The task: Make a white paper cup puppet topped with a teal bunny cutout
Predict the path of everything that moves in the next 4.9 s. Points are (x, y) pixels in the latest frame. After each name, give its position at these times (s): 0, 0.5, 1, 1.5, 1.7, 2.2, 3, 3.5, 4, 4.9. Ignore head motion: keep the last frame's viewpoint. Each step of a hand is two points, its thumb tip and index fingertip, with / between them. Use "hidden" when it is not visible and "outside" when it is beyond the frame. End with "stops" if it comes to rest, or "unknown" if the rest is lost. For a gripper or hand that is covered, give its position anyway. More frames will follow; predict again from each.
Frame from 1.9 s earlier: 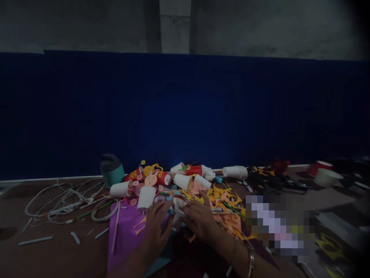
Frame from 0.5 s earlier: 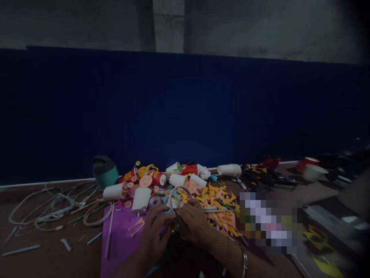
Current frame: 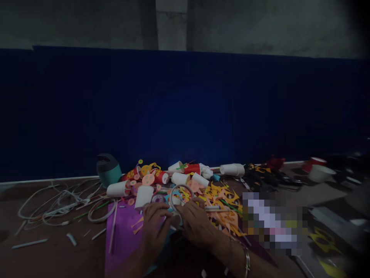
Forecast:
white paper cup puppet with orange strips: (175, 222) (175, 221) (176, 212) (176, 213) (173, 211) (172, 209) (170, 209) (172, 210) (171, 212) (170, 212)
clear tape roll: (182, 199) (181, 199) (188, 195) (192, 192) stops
left hand: (168, 216)/(171, 218) (169, 218)/(172, 220) (162, 215)/(165, 216) (168, 213)/(171, 212) (167, 214)/(172, 213) (167, 212)/(161, 196) (170, 216)/(163, 194) (174, 214)/(160, 191) (173, 217)/(158, 193) (174, 216)/(164, 194)
right hand: (185, 219)/(175, 208) (185, 220)/(175, 212) (194, 206)/(186, 198) (190, 205)/(183, 195) (184, 219)/(178, 214) (185, 209)/(183, 209) (187, 210)/(181, 199) (188, 212)/(183, 202) (188, 216)/(183, 205) (189, 210)/(186, 200)

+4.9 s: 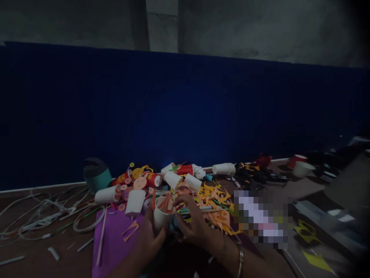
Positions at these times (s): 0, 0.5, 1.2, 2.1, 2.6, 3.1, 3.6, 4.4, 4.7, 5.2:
white paper cup puppet with orange strips: (162, 216) (166, 221) (167, 223) (168, 226) (169, 227) (170, 228) (170, 226) stops
left hand: (166, 220)/(156, 197) (170, 226)/(163, 203) (172, 230)/(166, 206) (172, 234)/(168, 209) (170, 236)/(166, 211) (171, 237)/(167, 211) (170, 237)/(166, 210) (171, 236)/(169, 209) (172, 237)/(173, 212) (172, 235)/(171, 209)
right hand: (181, 213)/(178, 203) (179, 196)/(180, 199) (179, 200)/(180, 199) (178, 203)/(177, 202) (179, 204)/(178, 205) (178, 204)/(177, 205) (177, 204)/(176, 192) (177, 205)/(175, 200) (180, 209)/(174, 202) (176, 205)/(175, 202)

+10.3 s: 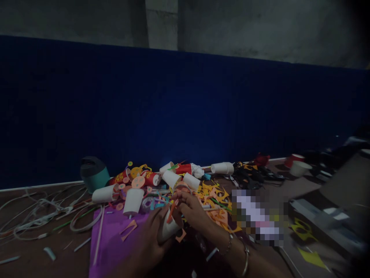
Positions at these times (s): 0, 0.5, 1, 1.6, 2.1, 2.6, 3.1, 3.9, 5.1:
white paper cup puppet with orange strips: (171, 223) (169, 230) (172, 191) (173, 187) (171, 186) hidden hidden hidden hidden
left hand: (173, 234)/(170, 206) (170, 211)/(171, 205) (169, 178)/(173, 176) (170, 180)/(174, 177) stops
right hand: (178, 206)/(172, 200) (175, 203)/(176, 203) (178, 176)/(179, 174) (175, 175)/(171, 180) stops

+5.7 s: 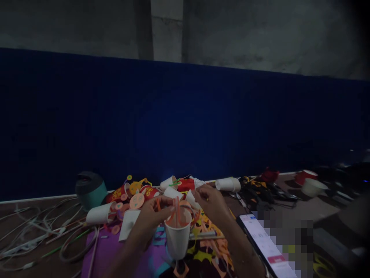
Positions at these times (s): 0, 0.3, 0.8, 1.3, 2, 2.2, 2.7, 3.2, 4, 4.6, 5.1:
white paper cup puppet with orange strips: (178, 234) (178, 240) (178, 248) (179, 221) (180, 212) (177, 208) (163, 207) (164, 209) (170, 226) (175, 232) (174, 233)
round teal paper cutout: hidden hidden hidden (173, 250) (173, 250) (173, 250) (173, 250) (178, 228) (186, 193) (182, 199) (180, 202)
left hand: (176, 206)/(174, 203) (178, 211)/(174, 205) (179, 210)/(174, 212) unknown
right hand: (195, 191)/(197, 200) (184, 201)/(179, 207) (180, 212)/(179, 212) (188, 195)/(187, 196) (185, 197)/(187, 201) (183, 197)/(183, 195) (177, 220)/(175, 219) unknown

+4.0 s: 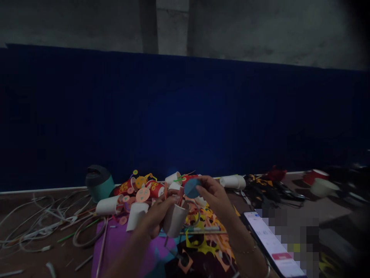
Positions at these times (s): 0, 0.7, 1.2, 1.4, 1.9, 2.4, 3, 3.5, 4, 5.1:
white paper cup puppet with orange strips: (176, 219) (180, 225) (179, 226) (180, 226) (180, 224) (182, 223) (183, 225) (180, 223) (178, 221) (158, 206)
round teal paper cutout: (193, 188) (189, 193) (187, 196) (187, 196) (183, 192) (183, 192) (185, 193) (182, 192) (184, 190) (160, 179)
left hand: (179, 197)/(179, 193) (184, 202)/(183, 197) (184, 206)/(184, 200) (185, 206)/(185, 201) (183, 199)/(182, 198) (185, 200)/(180, 204) (185, 202)/(182, 204) (183, 200)/(179, 203) (183, 198)/(182, 193) (160, 183)/(156, 182)
right hand: (197, 186)/(195, 180) (194, 191)/(188, 184) (193, 193)/(187, 185) (192, 194)/(186, 186) (187, 197)/(185, 195) (186, 196)/(187, 200) (184, 195)/(184, 201) (183, 196)/(182, 201) (185, 192)/(182, 194) (160, 254)/(156, 247)

